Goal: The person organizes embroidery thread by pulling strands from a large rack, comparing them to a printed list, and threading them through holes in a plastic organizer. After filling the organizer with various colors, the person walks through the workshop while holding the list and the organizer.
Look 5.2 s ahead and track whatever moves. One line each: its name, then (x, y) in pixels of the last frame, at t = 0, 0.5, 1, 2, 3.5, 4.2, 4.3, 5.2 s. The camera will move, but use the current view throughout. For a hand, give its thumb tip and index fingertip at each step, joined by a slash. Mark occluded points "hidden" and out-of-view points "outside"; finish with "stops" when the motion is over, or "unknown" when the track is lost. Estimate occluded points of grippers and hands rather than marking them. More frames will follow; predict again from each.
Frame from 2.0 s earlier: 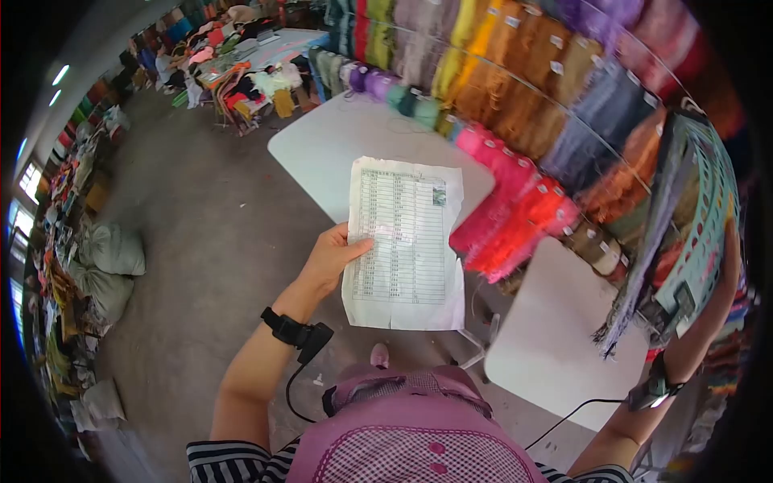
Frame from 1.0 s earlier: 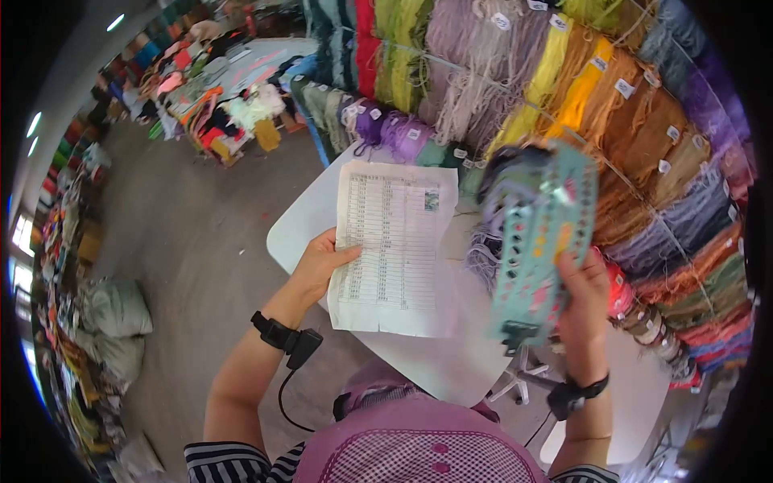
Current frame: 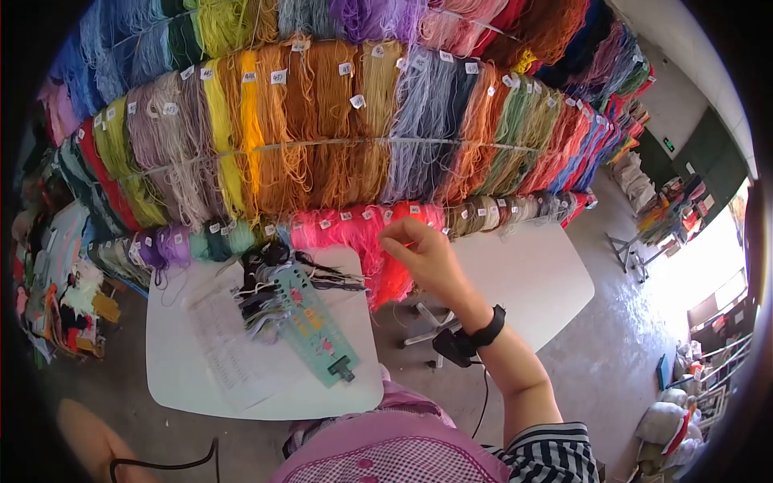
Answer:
tan thread strands: hidden hidden (396, 77) (570, 237) (297, 340) (232, 379) (235, 374) (229, 373)
right hand: (387, 242)/(388, 236) (390, 139)/(388, 131) (389, 70)/(396, 74) (574, 261)/(572, 263) (296, 343)/(294, 323) (302, 335)/(301, 327) (299, 324)/(297, 315) (405, 69)/(402, 75)

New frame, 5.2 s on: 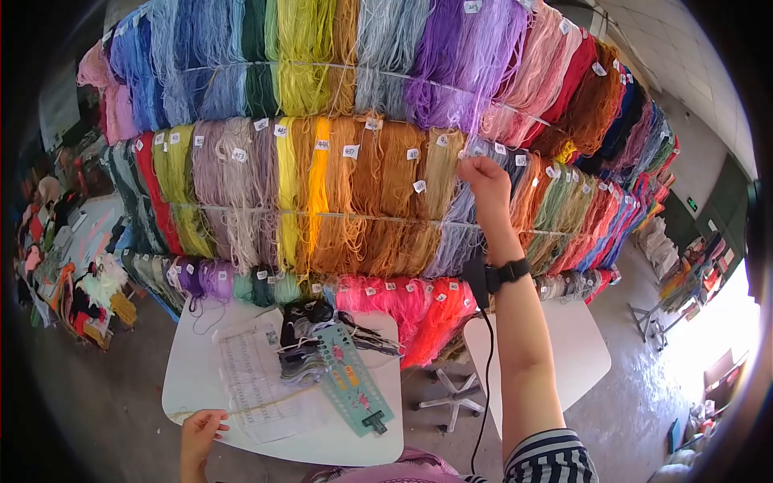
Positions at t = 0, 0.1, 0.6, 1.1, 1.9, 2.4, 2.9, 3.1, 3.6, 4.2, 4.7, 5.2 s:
teal plastic thread organizer: (349, 378) (349, 378) (349, 378) (349, 378) (349, 378) (347, 379) (344, 379) (341, 380) (343, 382) (320, 388) (312, 387) (312, 387)
tan thread strands: (460, 163) (456, 171) (485, 247) (586, 371) (346, 371) (350, 373) (349, 379) (361, 380) (272, 391) (225, 371) stops
gray-mauve thread strands: hidden hidden hidden hidden hidden hidden hidden hidden hidden hidden (212, 165) (194, 204)
left hand: (215, 417)/(222, 415) (216, 418)/(223, 416) (224, 414)/(230, 412) (238, 403)/(244, 402) (327, 387)/(327, 378) (331, 378)/(334, 374) (311, 378)/(320, 371) (334, 394)/(343, 388) (207, 381)/(209, 393) (162, 300)/(166, 293) (211, 164)/(208, 158) (193, 216)/(190, 218)
right hand: (465, 161)/(461, 165) (465, 160)/(460, 164) (492, 269)/(490, 271) (591, 383)/(589, 388) (346, 371)/(347, 370) (341, 383)/(342, 373) (342, 387)/(344, 372) (339, 383)/(343, 365) (339, 376)/(345, 372) (317, 388)/(321, 374) (297, 326)/(299, 322) (221, 240)/(222, 238)

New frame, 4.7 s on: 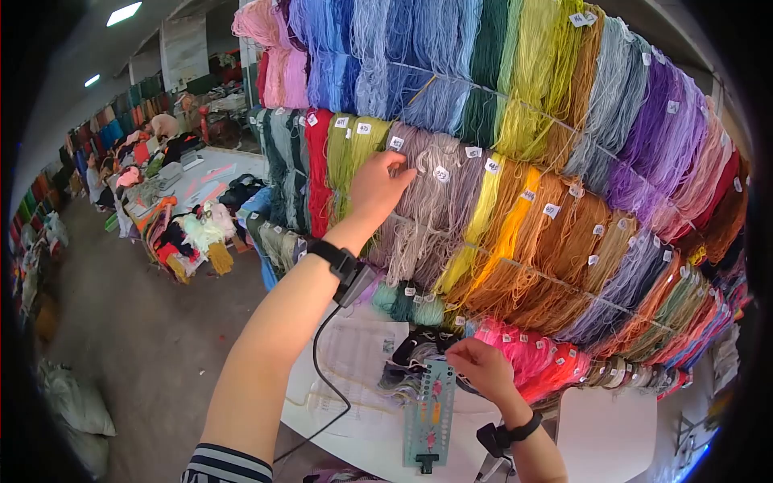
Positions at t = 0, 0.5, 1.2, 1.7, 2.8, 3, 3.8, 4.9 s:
gray-mauve thread strands: (408, 173) (366, 200) (372, 190) (383, 186) (417, 210) (429, 248) (547, 447) (413, 413)
left hand: (408, 172)/(404, 164) (378, 220)/(373, 220) (382, 186)/(396, 189) (389, 185)/(400, 186) (400, 231)/(398, 228) (404, 211)/(401, 213) (370, 361)/(379, 360) (406, 410)/(410, 410)
right hand: (452, 359)/(453, 355) (409, 257)/(407, 254) (396, 198)/(392, 200) (404, 201)/(402, 202) (417, 206)/(412, 208) (450, 263)/(448, 267) (569, 427)/(565, 427) (414, 422)/(426, 411)

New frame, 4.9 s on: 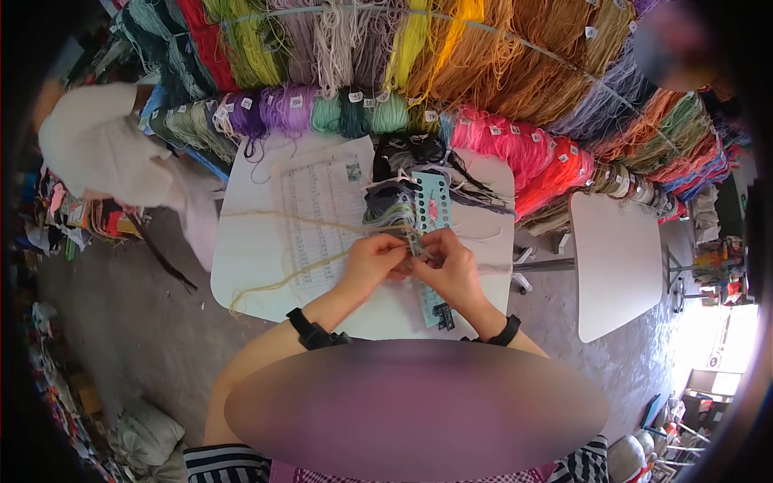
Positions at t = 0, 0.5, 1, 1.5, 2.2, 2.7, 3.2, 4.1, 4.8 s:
teal plastic thread organizer: (432, 248) (427, 246) (421, 247) (425, 210) (416, 249) stops
gray-mauve thread strands: (413, 251) (401, 247) (297, 251) (219, 196) stops
gray-mauve thread strands: hidden hidden hidden hidden outside (293, 20) outside outside outside
left hand: (402, 249)/(406, 247) (383, 260)/(400, 255) (241, 222)/(252, 233) (178, 140)/(176, 124) outside (289, 63)/(289, 63) outside outside outside
right hand: (417, 261)/(427, 243) (402, 256)/(422, 238) (397, 258)/(417, 242) (392, 262)/(412, 244) (389, 195)/(401, 192) outside outside outside outside

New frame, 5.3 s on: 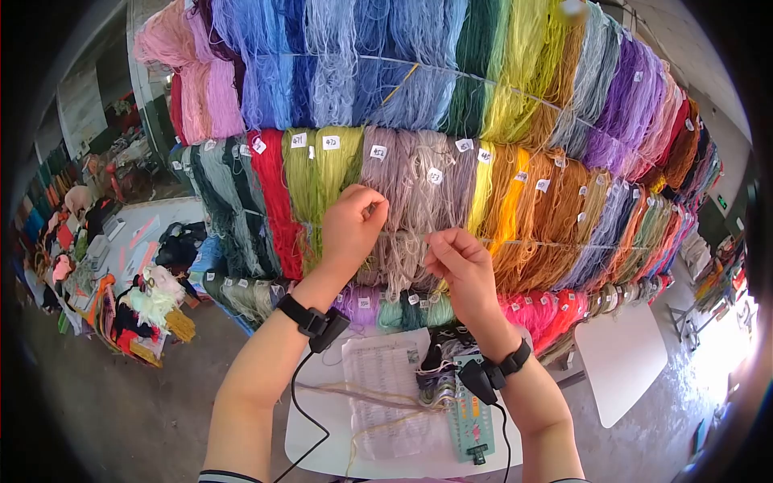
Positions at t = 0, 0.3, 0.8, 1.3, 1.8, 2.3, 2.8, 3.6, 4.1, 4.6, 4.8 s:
gray-mauve thread strands: (420, 232) (423, 235) (442, 248) (596, 387) (556, 393) (472, 401) (469, 410) (468, 416) (474, 414) (388, 404) (376, 406)
left hand: (388, 206)/(382, 205) (393, 218)/(393, 219) (410, 210)/(419, 208) (398, 240)/(404, 236) (444, 400)/(448, 400) (458, 420)/(456, 410) (468, 415)/(469, 409) (464, 416)/(464, 418) (467, 428)/(478, 421) (344, 388)/(338, 405) (309, 382)/(298, 402)
right hand: (438, 237)/(430, 240) (442, 237)/(435, 240) (462, 269)/(452, 274) (628, 400)/(626, 402) (573, 395)/(574, 395) (484, 405)/(482, 402) (470, 421)/(475, 409) (471, 426)/(477, 413) (472, 418)/(480, 405) (472, 413)/(477, 408) (463, 424)/(477, 407)

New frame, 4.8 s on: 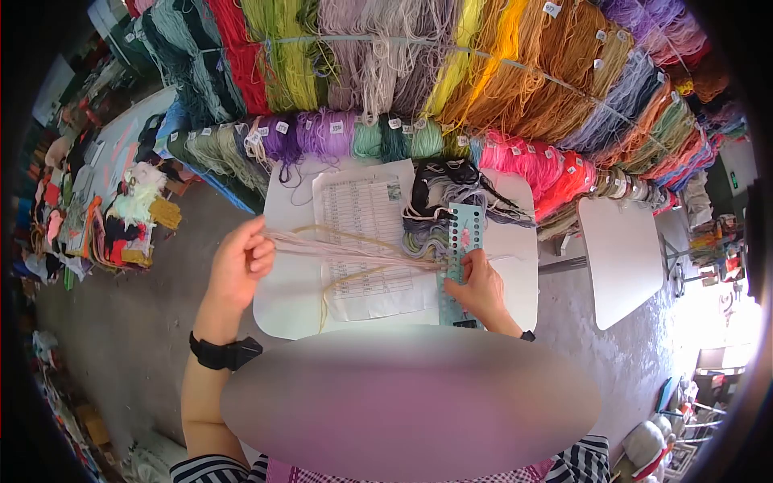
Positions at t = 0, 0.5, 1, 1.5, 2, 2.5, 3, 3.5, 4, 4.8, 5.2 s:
teal plastic thread organizer: (461, 266) (448, 268) (430, 270) (404, 273) stops
gray-mauve thread strands: (344, 248) (334, 233) (325, 219) (317, 207) stops
left hand: (260, 216)/(248, 243) (228, 117)/(236, 113) outside outside outside (291, 47)/(286, 38) outside outside outside outside outside
right hand: (450, 283)/(468, 264) (437, 278)/(460, 263) (412, 191)/(425, 184) outside (327, 38)/(311, 20) outside outside outside outside outside/(308, 2) outside/(308, 1)

